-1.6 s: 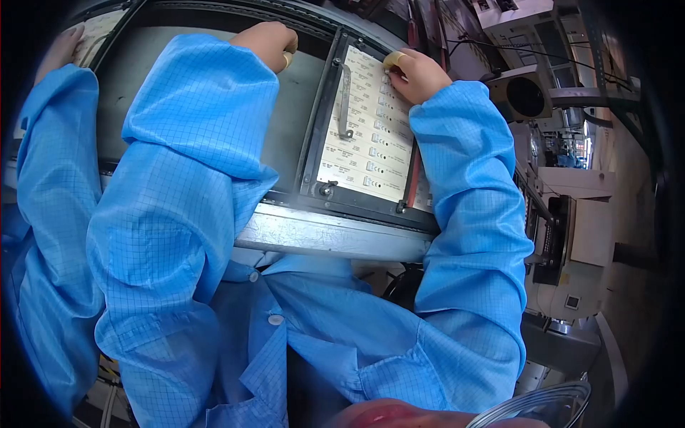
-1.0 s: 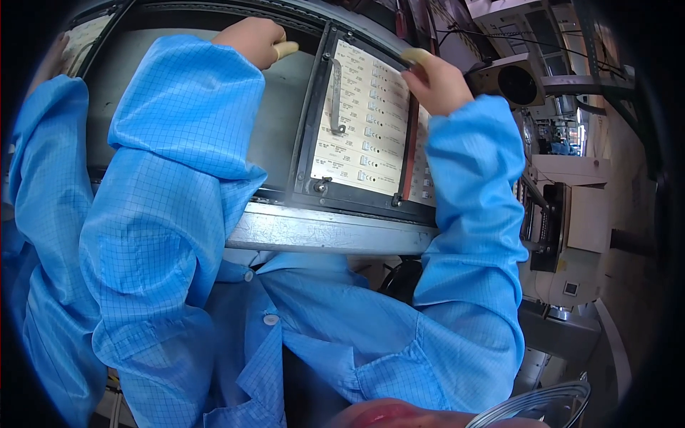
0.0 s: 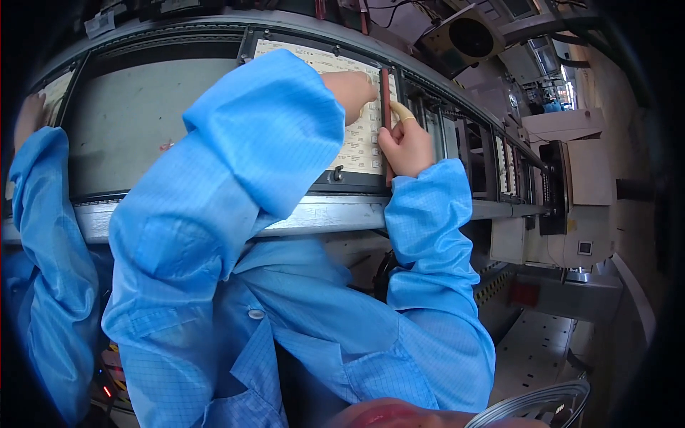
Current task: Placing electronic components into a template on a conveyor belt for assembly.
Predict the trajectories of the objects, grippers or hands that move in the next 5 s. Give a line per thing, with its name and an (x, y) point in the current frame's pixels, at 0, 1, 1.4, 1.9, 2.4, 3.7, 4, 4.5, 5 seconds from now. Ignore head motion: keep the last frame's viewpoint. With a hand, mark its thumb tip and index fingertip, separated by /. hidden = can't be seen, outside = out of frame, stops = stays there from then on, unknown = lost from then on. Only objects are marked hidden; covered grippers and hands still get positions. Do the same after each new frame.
reddish-brown hold-down bar: hidden hidden hidden hidden hidden hidden hidden (296, 61) (298, 79)
left hand: (353, 105)/(366, 98) (351, 110)/(380, 90) (386, 142)/(376, 95) (386, 139)/(390, 77) (398, 116)/(396, 92) (229, 67)/(226, 66) (233, 33)/(233, 30) outside/(292, 8) (293, 43)/(294, 54)
right hand: (385, 131)/(394, 104) (373, 123)/(384, 105) (385, 94)/(395, 101) (393, 93)/(392, 94) (391, 103)/(390, 90) outside outside (336, 134)/(331, 95) (285, 99)/(307, 44)

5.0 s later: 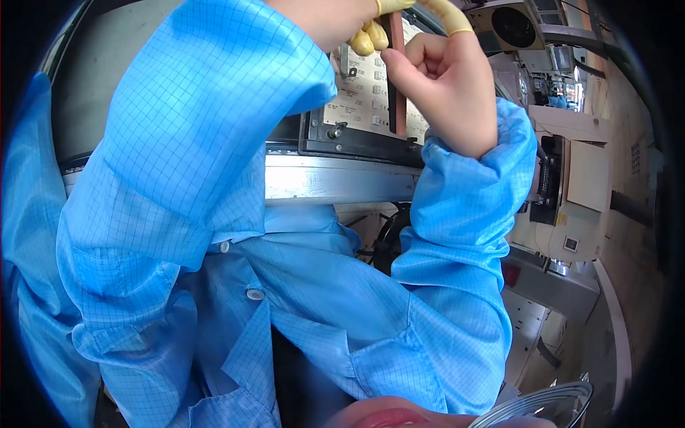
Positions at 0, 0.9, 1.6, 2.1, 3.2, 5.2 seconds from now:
reddish-brown hold-down bar: (395, 32) (384, 56) (383, 7) (393, 11) hidden hidden
metal swivel clip: (345, 59) (339, 7) (339, 2) (364, 14) hidden hidden
left hand: outside/(392, 3) (346, 50)/(336, 42) (379, 45)/(374, 36) outside unknown
right hand: (388, 52)/outside (376, 79)/(390, 41) (355, 68)/(398, 35) (340, 59)/(380, 32) (449, 100)/(464, 80) unknown

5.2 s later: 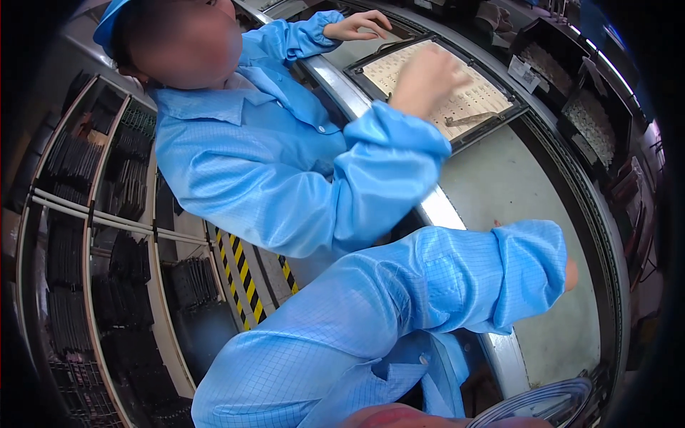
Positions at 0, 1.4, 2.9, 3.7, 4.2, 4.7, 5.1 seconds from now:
black carrier tray with cream circuit panel: (439, 94) (472, 132) (449, 93) stops
small white connector: hidden hidden (497, 136) (484, 141) hidden hidden hidden
left hand: (554, 284)/(554, 277) (499, 262)/(485, 218) (452, 87)/(457, 83) (433, 53)/(443, 52) (436, 71)/(444, 67) (421, 85)/(435, 84) (424, 90)/(433, 86)

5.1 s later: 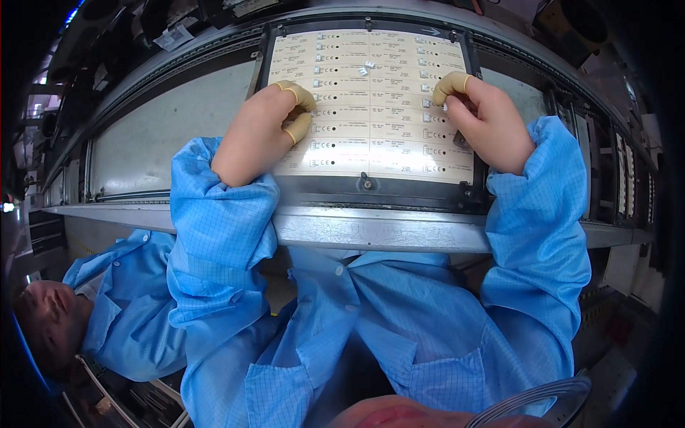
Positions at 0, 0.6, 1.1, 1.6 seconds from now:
left hand: (302, 117)/(305, 104) (283, 116)/(288, 102) (288, 119)/(293, 107) (255, 125)/(259, 119)
right hand: (446, 102)/(438, 100) (404, 120)/(397, 109) (411, 113)/(403, 104) (363, 114)/(358, 105)

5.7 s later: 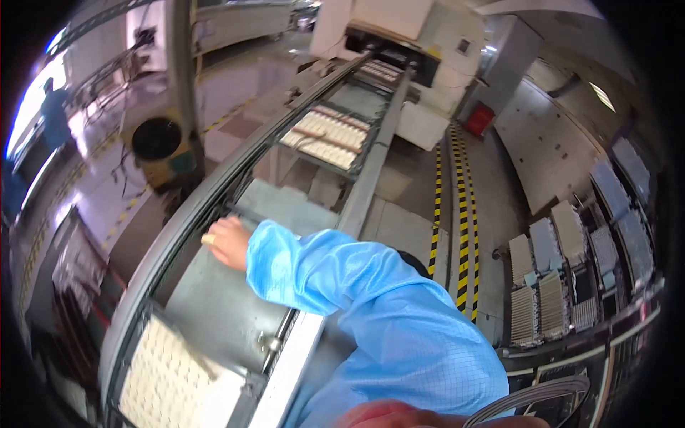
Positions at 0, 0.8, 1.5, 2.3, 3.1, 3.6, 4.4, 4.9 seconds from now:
small white connector: hidden (178, 358) (213, 375) hidden hidden hidden hidden hidden
small white connector: hidden hidden (151, 375) (151, 375) (151, 375) (151, 375) (226, 384) (222, 382)
left hand: outside (153, 396)/(140, 379) (159, 409)/(148, 398) outside outside/(175, 425) (184, 425)/(178, 420) (120, 413)/(115, 408) (121, 413)/(116, 408)
right hand: (212, 252)/(206, 247) (183, 358)/(172, 353) (218, 373)/(209, 372) (216, 373)/(206, 373) (201, 376)/(187, 373) (165, 360)/(156, 352) (236, 368)/(225, 365) (231, 366)/(223, 364)

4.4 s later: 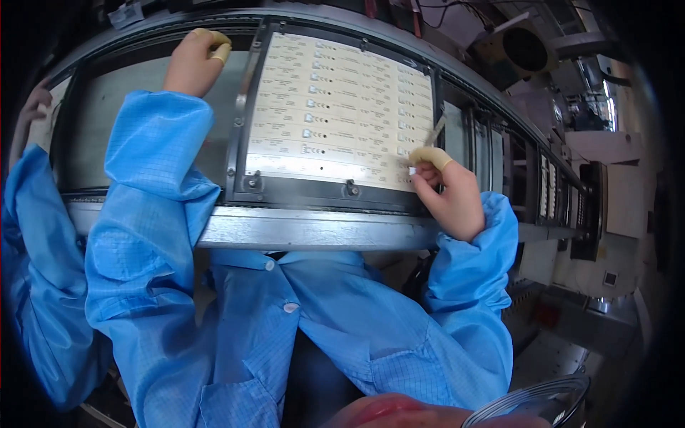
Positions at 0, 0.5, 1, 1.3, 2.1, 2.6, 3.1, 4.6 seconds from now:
left hand: (224, 47)/(225, 40) (222, 49)/(222, 42) (237, 65)/(240, 59) (262, 80)/(260, 77) (271, 79)/(274, 76) (266, 80)/(263, 76) (266, 84)/(268, 80) (312, 107)/(319, 96)
right hand: (417, 176)/(414, 163) (409, 170)/(408, 161) (407, 168)/(407, 154) (388, 59)/(377, 35) outside outside (337, 16)/(319, 10) (406, 163)/(405, 148)

